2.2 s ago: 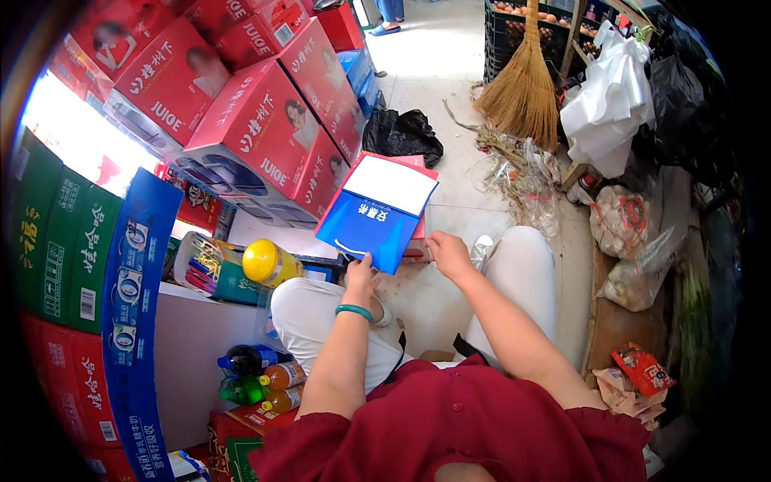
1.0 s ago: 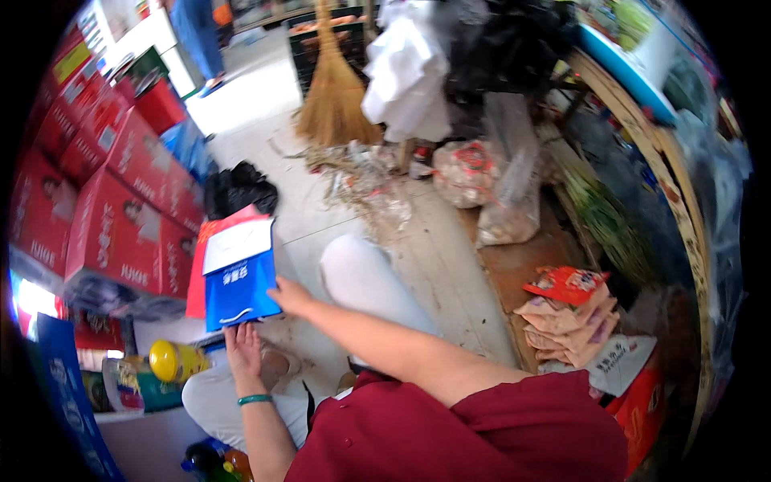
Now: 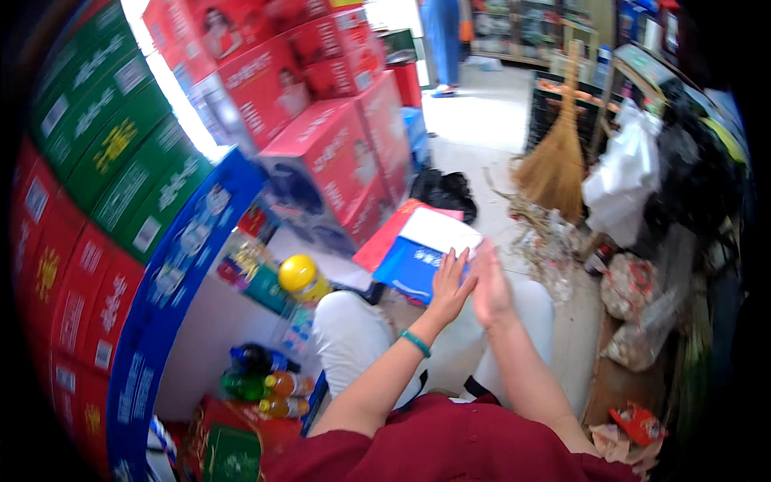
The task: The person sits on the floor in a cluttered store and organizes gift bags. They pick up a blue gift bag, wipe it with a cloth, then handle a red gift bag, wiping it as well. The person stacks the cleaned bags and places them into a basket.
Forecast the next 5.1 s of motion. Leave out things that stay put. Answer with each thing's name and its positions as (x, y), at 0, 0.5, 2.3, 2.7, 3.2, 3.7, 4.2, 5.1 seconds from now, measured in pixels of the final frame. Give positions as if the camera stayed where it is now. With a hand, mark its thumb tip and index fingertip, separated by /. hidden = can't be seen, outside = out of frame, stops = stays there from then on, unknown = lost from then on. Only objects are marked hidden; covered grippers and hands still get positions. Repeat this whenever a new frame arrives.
blue gift bag with white rope handles: (424, 254) (424, 254) (424, 254) (424, 254) (424, 254) (446, 254) (468, 248) (451, 246)
left hand: (474, 280)/(464, 255) (418, 258)/(423, 242) (375, 347)/(350, 300) (349, 304)/(329, 285) (392, 300)/(375, 293) (423, 288)/(412, 277) (472, 296)/(464, 286) (445, 274)/(436, 269)
right hand: (496, 250)/(482, 239) (455, 261)/(452, 251) (343, 282)/(320, 272) (347, 328)/(328, 293) (497, 282)/(495, 273) (497, 318)/(516, 285) (497, 368)/(528, 331) (553, 452)/(566, 443)

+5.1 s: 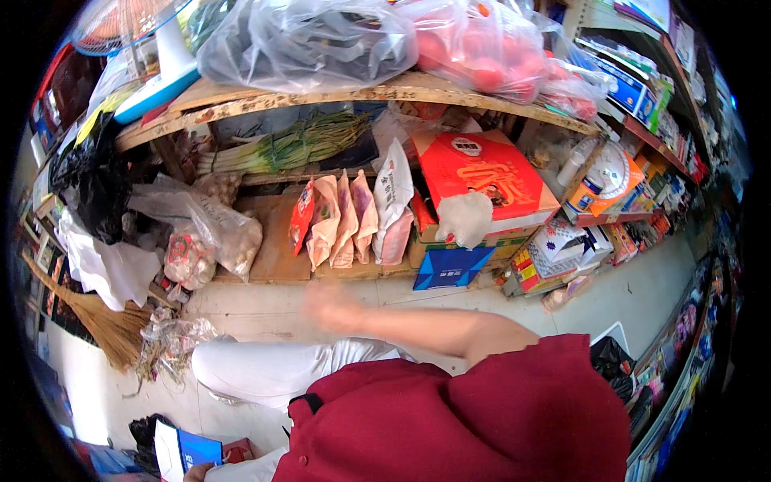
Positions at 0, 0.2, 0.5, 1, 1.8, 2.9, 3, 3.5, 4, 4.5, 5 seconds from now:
blue gift bag with white rope handles: (186, 452) (186, 456) (187, 457) (186, 456) (194, 464) (191, 450) (193, 452) (175, 473) outside (206, 481) (201, 476)
grey-white ribbed wiping cloth: (464, 218) (464, 218) (428, 245) (333, 309) (162, 422) (167, 432) (173, 436) (169, 429) (159, 425) (149, 421) outside
left hand: (211, 455)/(213, 462) (214, 466)/(217, 473) (218, 466)/(218, 474) (229, 470)/(224, 479) outside (212, 475)/outside (213, 473)/outside outside outside outside outside
right hand: (322, 318)/(312, 308) (437, 208)/(444, 193) (438, 238)/(442, 225) (327, 283)/(320, 270) (149, 406)/(145, 407) (163, 427)/(158, 423) (168, 430)/(162, 426) (161, 422)/(154, 419) (148, 420)/(141, 413) (144, 421)/(138, 410) outside

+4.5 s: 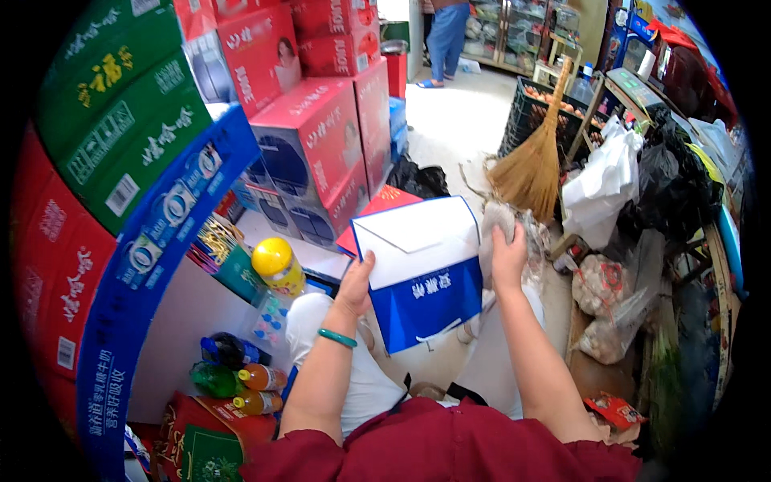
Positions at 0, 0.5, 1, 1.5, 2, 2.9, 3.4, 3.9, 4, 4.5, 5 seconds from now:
blue gift bag with white rope handles: (420, 272) (432, 274) (424, 278) (414, 274) (407, 253) (445, 234) (418, 249) (424, 255) (424, 257) (432, 265) (425, 252)
grey-white ribbed wiping cloth: (494, 235) (394, 256) (417, 227) (414, 235) (493, 244) (499, 284) (474, 309) (473, 245) (454, 218) (477, 230) (368, 264)
left hand: (371, 250)/(381, 245) (386, 263)/(397, 251) (389, 257)/(401, 251) (369, 252)/(387, 247) (345, 249)/(360, 237) (381, 258)/(379, 243) (360, 249)/(380, 242) (375, 253)/(396, 246) (377, 254)/(398, 246) (382, 257)/(402, 252) (357, 259)/(383, 253)
right hand: (493, 227)/(501, 220) (415, 265)/(404, 247) (439, 236)/(435, 214) (436, 253)/(428, 235) (488, 241)/(491, 233) (503, 245)/(498, 241) (491, 263)/(475, 262) (478, 227)/(483, 214) (453, 233)/(459, 218) (477, 212)/(476, 199) (387, 284)/(374, 272)

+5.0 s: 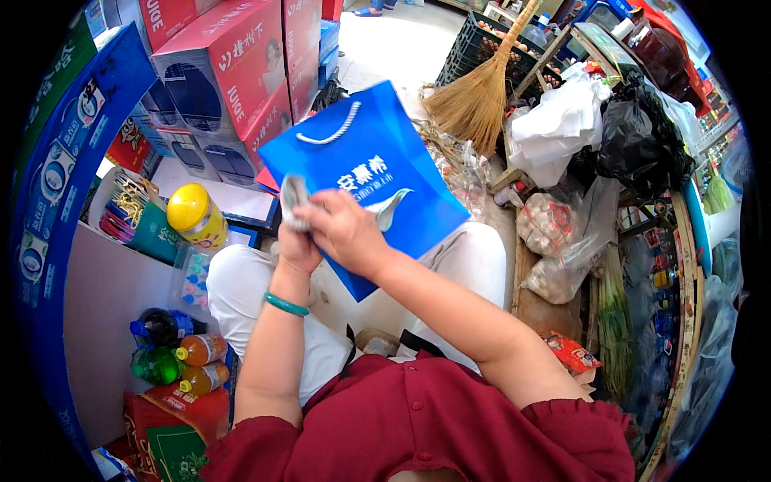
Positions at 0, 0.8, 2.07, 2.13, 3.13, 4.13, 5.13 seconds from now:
blue gift bag with white rope handles: (365, 184) (351, 183) (354, 188) (343, 181) (281, 227) (163, 470) (191, 470)
grey-white ribbed wiping cloth: (298, 202) (351, 166) (294, 184) (300, 220) hidden (398, 170) (395, 168)
left hand: (284, 197)/(314, 187) (287, 190)/(315, 177) (280, 191)/(308, 180) (271, 193)/(301, 180) (207, 250)/(230, 221) outside outside
right hand: (321, 225)/(305, 213) (386, 180)/(378, 167) (311, 208)/(299, 196) (318, 237)/(308, 227) (435, 159)/(433, 146) (401, 155)/(394, 146) (398, 156)/(392, 146)

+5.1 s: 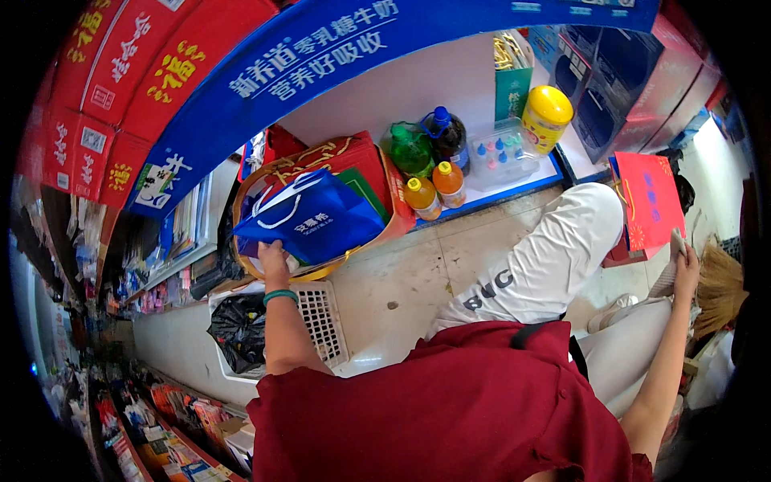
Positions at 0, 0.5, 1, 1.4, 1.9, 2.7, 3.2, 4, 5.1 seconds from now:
blue gift bag with white rope handles: (310, 221) (314, 212) (345, 209) (340, 224) (335, 229) (335, 220) (391, 201) (643, 148) (646, 211)
red gift bag with gold fireworks: (649, 200) (649, 200) (649, 200) (649, 200) (649, 200) (649, 200) (649, 200) (640, 198) (715, 237)
grey-white ribbed wiping cloth: (672, 259) (669, 258) (670, 258) (667, 257) (669, 256) (669, 254) (668, 259) (602, 257) (670, 300)
left hand: (280, 241)/(272, 229) (276, 232)/(270, 225) (295, 216)/(290, 210) (282, 225)/(279, 217) (283, 226)/(279, 217) (312, 204)/(307, 188) (297, 193)/(296, 177) (540, 125)/(538, 121) (618, 189)/(611, 192)
right hand: (682, 255)/(684, 244) (680, 254)/(683, 243) (678, 254)/(682, 241) (676, 254)/(680, 241) (677, 253)/(680, 241) (677, 256)/(680, 242) (674, 254)/(678, 244) (622, 240)/(616, 246) (693, 293)/(694, 282)

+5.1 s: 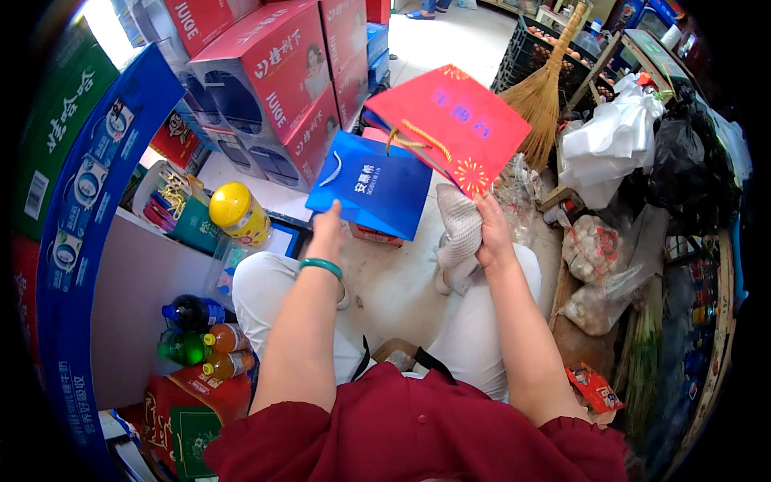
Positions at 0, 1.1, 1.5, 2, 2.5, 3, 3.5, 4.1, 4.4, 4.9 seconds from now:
blue gift bag with white rope handles: (372, 186) (434, 171) stops
red gift bag with gold fireworks: (452, 124) (383, 213) (379, 229) (325, 220) (337, 218) (350, 220) (330, 218) (358, 232) (384, 196) (377, 225)
grey-white ribbed wiping cloth: (459, 229) (352, 189) (378, 163) (427, 200) (417, 194) (457, 203) (465, 206) (463, 193) (448, 205) (452, 237)
left hand: (336, 198)/(337, 203) (333, 245)/(341, 233) (329, 254)/(337, 247) (264, 262)/(272, 241) (285, 258)/(289, 239) (288, 261)/(288, 243) (274, 261)/(273, 241) (302, 271)/(298, 251) (332, 269)/(332, 248) (351, 276)/(363, 260)
right hand: (477, 195)/(468, 185) (375, 216)/(358, 201) (386, 185)/(378, 169) (430, 197)/(430, 183) (411, 208)/(411, 196) (456, 191)/(456, 179) (470, 192)/(472, 178) (469, 177)/(470, 167) (466, 175)/(450, 174) (461, 184)/(444, 188)

